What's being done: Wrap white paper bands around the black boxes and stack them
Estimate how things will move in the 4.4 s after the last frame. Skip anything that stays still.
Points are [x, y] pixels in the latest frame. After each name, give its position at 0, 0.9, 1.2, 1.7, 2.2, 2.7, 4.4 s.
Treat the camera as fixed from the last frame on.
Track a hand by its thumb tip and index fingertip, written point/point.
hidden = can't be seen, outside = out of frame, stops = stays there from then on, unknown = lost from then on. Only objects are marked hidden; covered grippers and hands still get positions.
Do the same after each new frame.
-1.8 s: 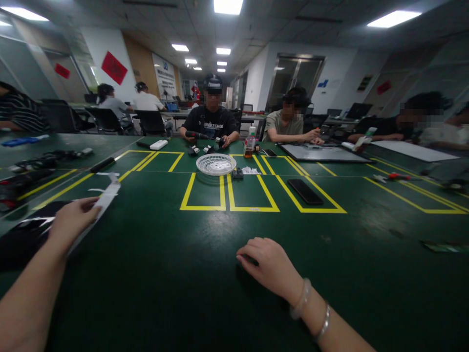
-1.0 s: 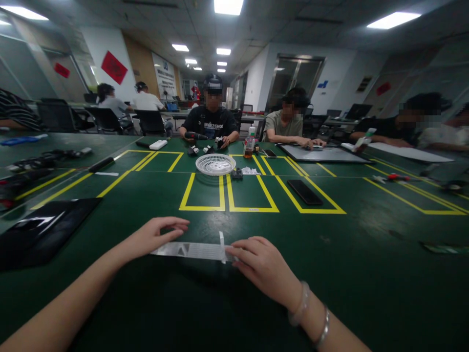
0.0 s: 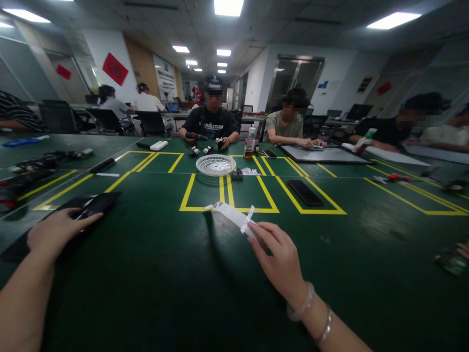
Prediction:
white flat ribbon band: [234, 216] [219, 232] [207, 235] [207, 261] [208, 260] [204, 259] hidden
flat glossy black box: [67, 221] [213, 255] [209, 252] [208, 252] [208, 252] [207, 252] [60, 226]
left hand: [107, 217]/[100, 223] [203, 287]/[217, 246] [205, 273]/[215, 258] [206, 263]/[213, 256] [205, 267]/[213, 245] [205, 283]/[211, 239] unknown
right hand: [254, 238]/[249, 223] [249, 251]/[241, 238] [239, 255]/[231, 246] [237, 268]/[227, 263] [236, 270]/[230, 267] [237, 262]/[230, 251] [240, 258]/[231, 255]

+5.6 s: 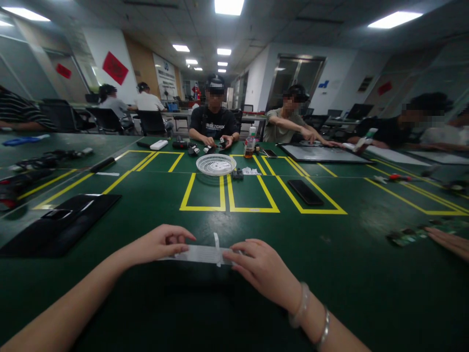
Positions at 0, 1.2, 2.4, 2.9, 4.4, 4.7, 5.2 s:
white flat ribbon band: [202, 254] [232, 214] [200, 237] [208, 258] [205, 257] [179, 228] [79, 211]
flat glossy black box: [62, 224] [102, 212] [210, 253] [210, 253] [208, 252] [181, 222] [66, 218]
left hand: [186, 243]/[190, 236] [127, 212]/[110, 206] [200, 250]/[199, 251] [205, 252]/[206, 248] [207, 286]/[217, 242] [187, 245]/[189, 218] [103, 207]/[72, 208]
right hand: [238, 265]/[223, 253] [251, 240]/[244, 224] [242, 256]/[228, 247] [237, 268]/[227, 261] [239, 258]/[226, 241] [243, 252]/[231, 236] [242, 255]/[229, 238]

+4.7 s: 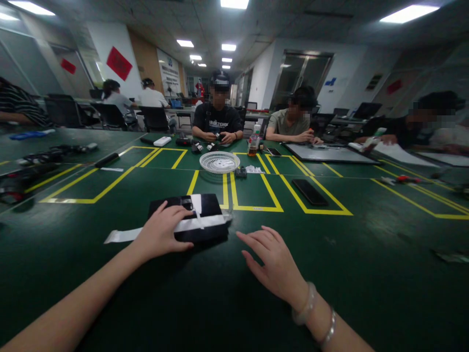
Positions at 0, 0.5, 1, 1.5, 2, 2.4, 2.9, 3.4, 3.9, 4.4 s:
white flat ribbon band: [183, 225] [85, 206] [80, 209] [109, 196] [204, 250] [200, 250] [208, 236] [226, 212] [291, 191] [226, 173]
flat glossy black box: [186, 219] [72, 212] [58, 219] [58, 220] [58, 220] [58, 220] [59, 218] [118, 222] [197, 229] [212, 241]
left hand: [191, 242]/[193, 215] [108, 202]/[78, 202] [105, 207]/[97, 224] [113, 199]/[105, 196] [202, 251]/[211, 244] [185, 227]/[187, 222] [105, 210]/[77, 215] unknown
right hand: [248, 251]/[236, 234] [247, 254]/[234, 237] [246, 254]/[234, 237] [247, 254]/[235, 237] [243, 263]/[227, 245] [245, 257]/[230, 246] [248, 252]/[236, 241] [257, 234]/[252, 220] [297, 216]/[296, 205] [262, 234]/[256, 215]

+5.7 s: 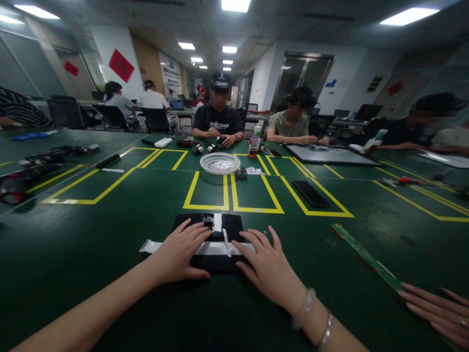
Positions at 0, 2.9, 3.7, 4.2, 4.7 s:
white flat ribbon band: [208, 248] [132, 202] [207, 246] [249, 191] [271, 188]
flat glossy black box: [208, 242] [75, 212] [75, 212] [94, 205] [110, 198]
left hand: [210, 276]/[215, 233] [148, 204]/[152, 202] [173, 221]/[175, 228] unknown
right hand: [241, 260]/[233, 244] [253, 250]/[240, 232] [244, 265]/[235, 243] [280, 218]/[275, 209] [283, 218]/[278, 215]

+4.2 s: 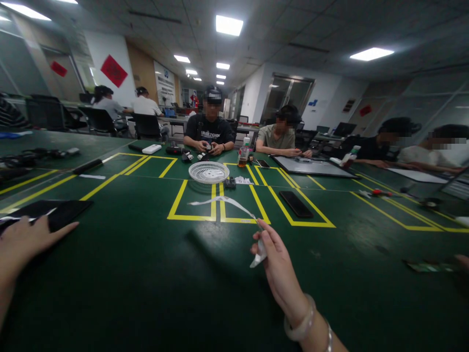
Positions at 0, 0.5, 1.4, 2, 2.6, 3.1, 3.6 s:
white flat ribbon band: [233, 202] [254, 200] [258, 202] [198, 264] [195, 267] [192, 267] [167, 234]
flat glossy black box: [58, 217] [79, 209] [195, 261] [193, 261] [193, 261] [193, 261] [166, 230]
right hand: [262, 231]/[259, 221] [265, 230]/[261, 227] [253, 239]/[248, 223] [236, 270]/[217, 264] [225, 276]/[217, 267] [232, 263]/[222, 249] [235, 259]/[226, 247]

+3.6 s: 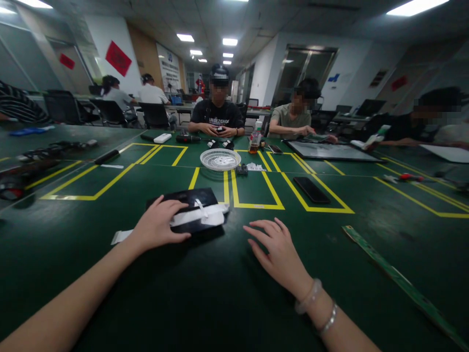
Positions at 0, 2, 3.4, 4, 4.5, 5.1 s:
white flat ribbon band: [187, 217] [198, 235] [225, 221] [283, 174] [233, 210] [218, 247]
flat glossy black box: [186, 213] [66, 216] [86, 208] [217, 249] [216, 244] [214, 242]
left hand: [188, 233]/[188, 207] [190, 234]/[196, 230] [111, 210]/[97, 216] [204, 277]/[221, 239] [214, 262]/[223, 231] [210, 249]/[211, 247]
right hand: [254, 241]/[244, 230] [248, 254]/[236, 233] [254, 239]/[247, 219] [294, 218]/[305, 200] [264, 233]/[257, 218] [249, 256]/[237, 253]

